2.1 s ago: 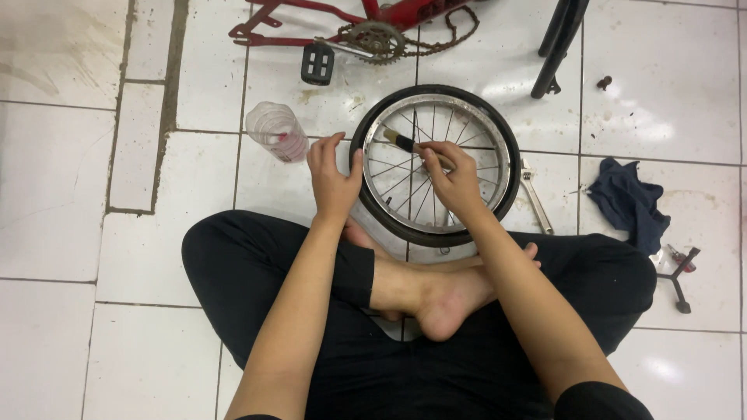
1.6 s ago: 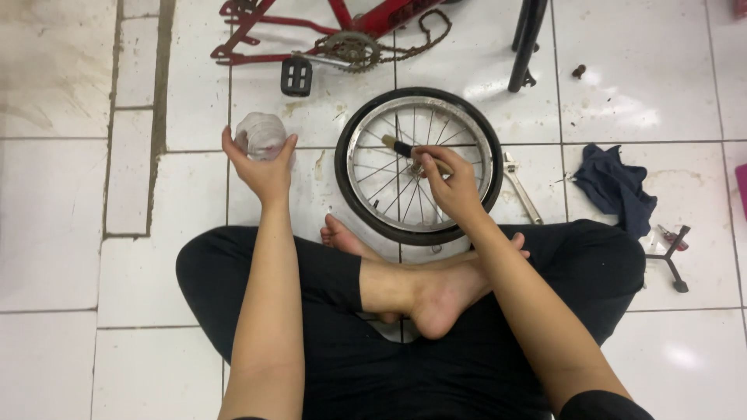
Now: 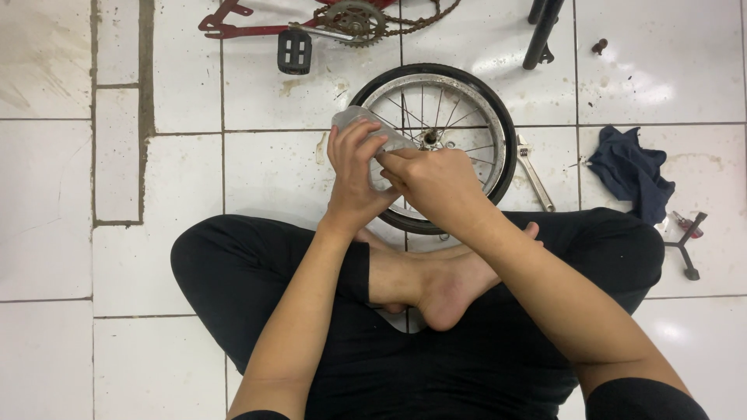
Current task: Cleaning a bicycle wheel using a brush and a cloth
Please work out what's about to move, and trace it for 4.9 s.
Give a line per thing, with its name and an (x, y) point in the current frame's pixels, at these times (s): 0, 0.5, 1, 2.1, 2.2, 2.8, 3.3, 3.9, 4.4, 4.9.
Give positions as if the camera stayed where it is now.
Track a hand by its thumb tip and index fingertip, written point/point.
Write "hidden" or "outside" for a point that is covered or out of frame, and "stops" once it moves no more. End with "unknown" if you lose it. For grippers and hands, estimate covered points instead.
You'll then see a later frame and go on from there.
wooden-handled paintbrush: (392, 157) (394, 158) (435, 152) (430, 154) (430, 153) (433, 150) (430, 147) (428, 146) (436, 141) (440, 148)
clear plastic cup: (370, 140) (369, 139) (357, 141) (352, 143) (352, 142) (350, 142) (348, 141) (345, 141) (347, 141) (281, 127)
left hand: (398, 174)/(387, 138) (395, 172)/(385, 136) (382, 161)/(359, 123) (380, 163)/(355, 122) (379, 163)/(355, 122) (375, 162)/(354, 122) (373, 161)/(349, 120) (371, 161)/(346, 119) (370, 162)/(340, 120) (313, 131)/(252, 117)
right hand: (391, 172)/(388, 168) (389, 173)/(384, 167) (449, 151)/(444, 143) (442, 151)/(434, 148) (443, 151)/(436, 147) (445, 148)/(439, 143) (448, 143)/(441, 138) (445, 142)/(438, 138) (457, 135)/(446, 134) (465, 151)/(452, 148)

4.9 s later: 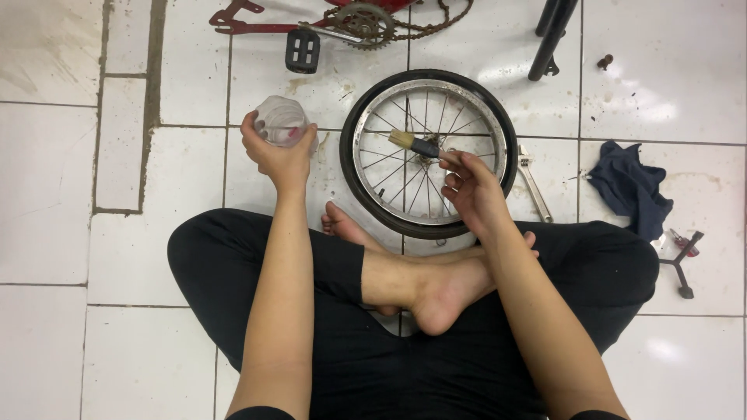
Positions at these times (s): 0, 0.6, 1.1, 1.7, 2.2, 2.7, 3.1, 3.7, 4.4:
wooden-handled paintbrush: (438, 152) (404, 130) (396, 131) (401, 149) (402, 137) (401, 177) (402, 191) (399, 186) (403, 196)
small bicycle wheel: (428, 154) (428, 154) (419, 151) (421, 153) (420, 151) (419, 151) (414, 151) (414, 149) (420, 145)
left hand: (313, 129)/(253, 112) (343, 164)/(334, 172) (349, 146)/(340, 144) (347, 144)/(342, 142) (344, 146)/(343, 140) (350, 155)/(344, 142) (347, 149)/(343, 134) (345, 148)/(335, 130) (346, 167)/(336, 144)
right hand: (463, 156)/(450, 153) (414, 131)/(407, 126) (404, 132)/(396, 128) (407, 144)/(401, 144) (409, 140)/(401, 134) (407, 172)/(399, 169) (410, 189)/(400, 189) (407, 190)/(397, 187) (404, 195)/(400, 196)

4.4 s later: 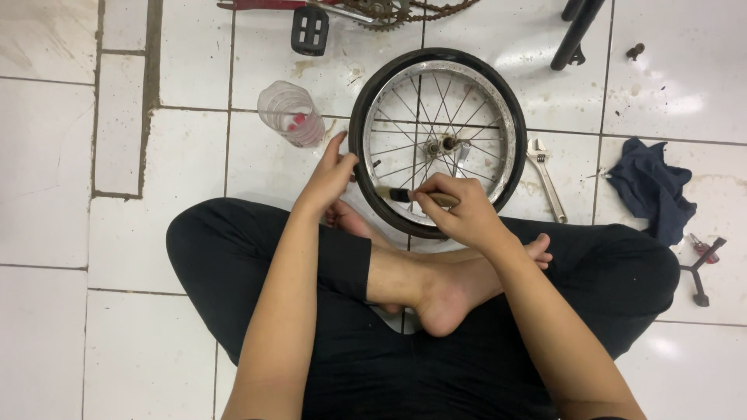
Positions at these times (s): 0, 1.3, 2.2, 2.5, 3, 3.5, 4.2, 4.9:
wooden-handled paintbrush: (417, 196) (414, 197) (455, 214) (457, 216) (523, 200) (549, 173) (534, 187) (531, 114)
left hand: (355, 159)/(346, 134) (364, 159)/(348, 127) (355, 151)/(346, 121) stops
right hand: (417, 195)/(413, 196) (416, 198)/(415, 198) (455, 221)/(453, 217) (456, 222)/(455, 216) (524, 204)/(522, 202) (546, 179)/(545, 173) (531, 190)/(529, 188) (532, 118)/(536, 115)

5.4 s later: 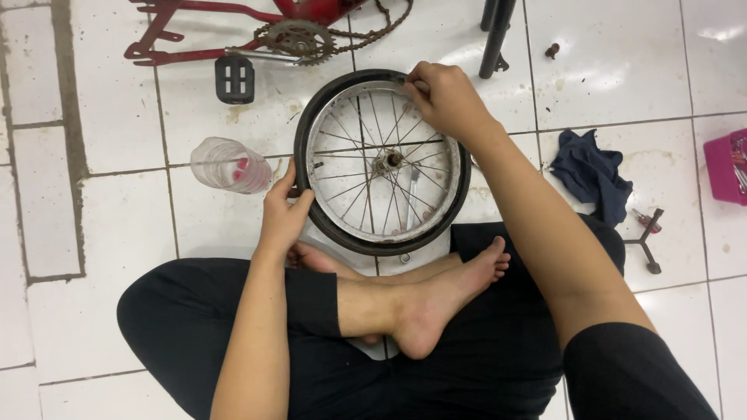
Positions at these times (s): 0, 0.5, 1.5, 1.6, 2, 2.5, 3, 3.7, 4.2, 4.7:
wooden-handled paintbrush: (414, 83) (378, 97) (439, 237) (454, 223) (371, 243) (346, 215) (357, 214) (340, 192) (336, 182) (358, 105)
right hand: (407, 89)/(410, 86) (377, 107)/(376, 101) (440, 240)/(441, 237) (448, 226)/(451, 225) (374, 245)/(372, 242) (343, 218)/(338, 214) (356, 213)/(348, 211) (338, 190)/(332, 189) (336, 185)/(330, 183) (357, 108)/(353, 101)

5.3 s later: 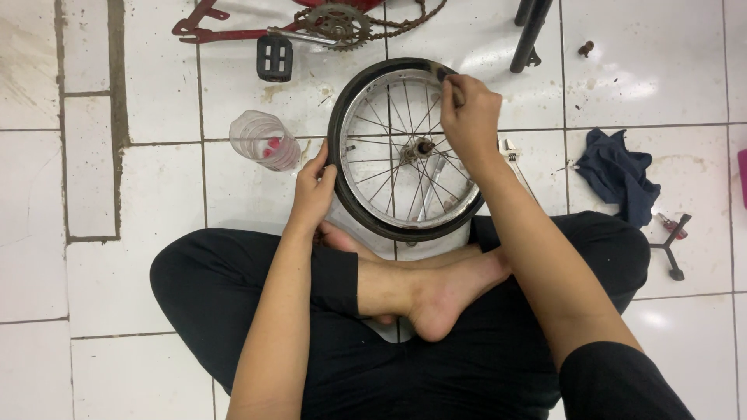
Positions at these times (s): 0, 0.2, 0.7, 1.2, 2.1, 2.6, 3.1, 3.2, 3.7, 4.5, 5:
wooden-handled paintbrush: (448, 81) (386, 110) (379, 146) (391, 193) (450, 227) (482, 205) (465, 163) (470, 169) (484, 146) (445, 139) (435, 136)
right hand: (445, 82)/(442, 81) (386, 119)/(382, 110) (379, 148)/(371, 142) (393, 191)/(386, 188) (452, 231)/(448, 228) (479, 203)/(479, 202) (462, 170)/(457, 161) (475, 169)/(469, 164) (483, 154)/(478, 144) (445, 139)/(449, 139) (435, 131)/(441, 134)

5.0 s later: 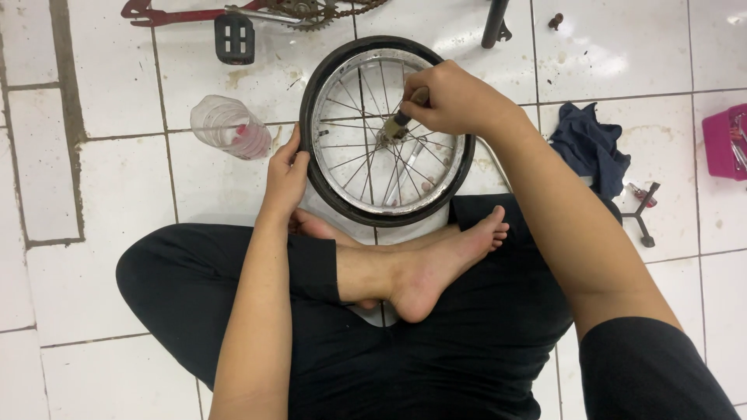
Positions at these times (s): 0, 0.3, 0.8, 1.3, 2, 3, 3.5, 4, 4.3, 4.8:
wooden-handled paintbrush: (405, 113) (410, 105) (445, 116) (442, 116) (426, 115) (427, 157) (441, 150) (451, 139) (418, 175) (428, 104)
right hand: (405, 108)/(411, 111) (409, 99)/(415, 100) (448, 120)/(441, 114) (449, 122)/(442, 114) (433, 120)/(424, 115) (427, 167)/(427, 161) (443, 161)/(443, 154) (450, 151)/(450, 142) (419, 182)/(414, 178) (430, 106)/(425, 103)

